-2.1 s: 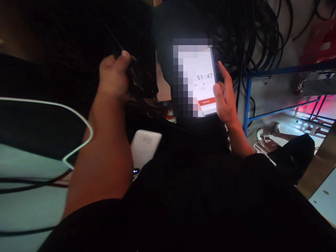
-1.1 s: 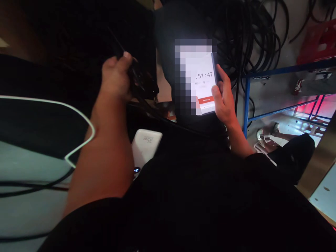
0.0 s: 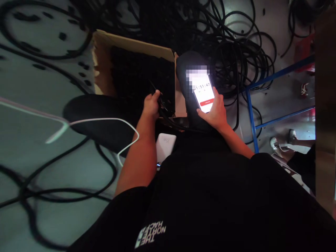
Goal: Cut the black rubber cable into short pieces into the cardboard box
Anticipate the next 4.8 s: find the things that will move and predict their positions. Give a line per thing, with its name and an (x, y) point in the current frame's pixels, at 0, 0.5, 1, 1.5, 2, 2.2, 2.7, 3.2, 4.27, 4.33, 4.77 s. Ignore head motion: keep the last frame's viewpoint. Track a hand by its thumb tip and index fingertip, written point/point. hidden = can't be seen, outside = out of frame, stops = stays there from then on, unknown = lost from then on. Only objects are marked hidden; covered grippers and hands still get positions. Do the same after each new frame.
left hand: (157, 87)/(161, 96) (159, 87)/(162, 95) (160, 82)/(162, 94) (160, 83)/(163, 93) (161, 83)/(162, 93) (161, 82)/(163, 93) (161, 81)/(163, 92) (159, 80)/(163, 92) (160, 81)/(163, 92) (161, 81)/(163, 92) (161, 87)/(164, 92)

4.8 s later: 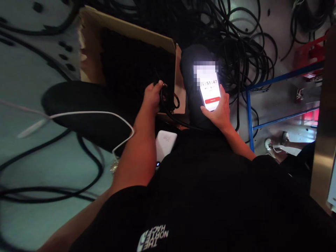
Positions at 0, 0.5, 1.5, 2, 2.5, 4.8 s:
smartphone with lit screen: (209, 87) (209, 87) (209, 88) (209, 87) (208, 87) (118, 143)
right hand: (201, 104)/(218, 83) (201, 104)/(217, 83) (200, 103)/(217, 81) (200, 103)/(215, 82) (200, 105)/(217, 84) (203, 104)/(198, 94)

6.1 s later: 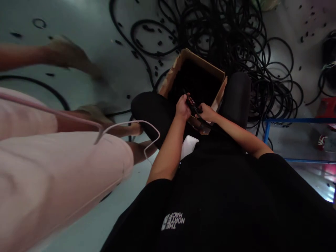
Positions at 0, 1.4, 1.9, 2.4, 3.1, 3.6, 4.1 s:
black scissors: (193, 105) (203, 100) (204, 100) (203, 101) (203, 100) (204, 101) (206, 99)
black rubber cable: (200, 119) (200, 126) (202, 127) (200, 128) (201, 122) (200, 126) (199, 127)
left hand: (187, 89)/(188, 94) (195, 98)/(191, 99) (199, 97)/(194, 98) (197, 97)/(195, 100) (193, 94)/(192, 95) (200, 99)/(192, 100) (199, 98)/(193, 99)
right hand: (196, 116)/(199, 109) (199, 106)/(210, 105) (200, 104)/(210, 101) (203, 106)/(209, 102) (202, 107)/(209, 103) (202, 109)/(209, 104) (203, 105)/(210, 101)

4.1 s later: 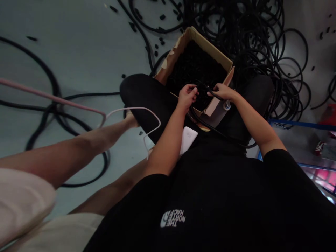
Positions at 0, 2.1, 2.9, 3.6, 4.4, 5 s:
right hand: (205, 96)/(214, 93) (199, 97)/(212, 97) (203, 97)/(212, 93) (203, 101)/(212, 97) (205, 98)/(213, 93) (203, 97)/(212, 92)

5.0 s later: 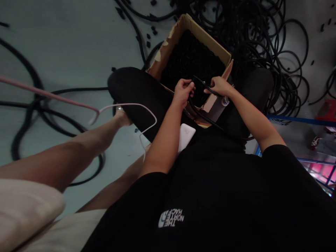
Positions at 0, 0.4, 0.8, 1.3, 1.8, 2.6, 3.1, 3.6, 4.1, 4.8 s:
black scissors: (205, 85) (204, 87) (203, 89) (208, 86) (207, 87) (205, 88) (206, 88) (206, 88) (202, 94) hidden
black rubber cable: (197, 113) (200, 103) (195, 93) (196, 111) (197, 115) (195, 119) (195, 119) (199, 115) (202, 115) hidden
left hand: (198, 80)/(190, 82) (188, 69)/(187, 74) (174, 63)/(177, 70) (192, 72)/(187, 79) (199, 83)/(191, 84) (198, 88)/(197, 91) (199, 84)/(196, 88) (204, 82)/(198, 86) (199, 78)/(198, 86) unknown

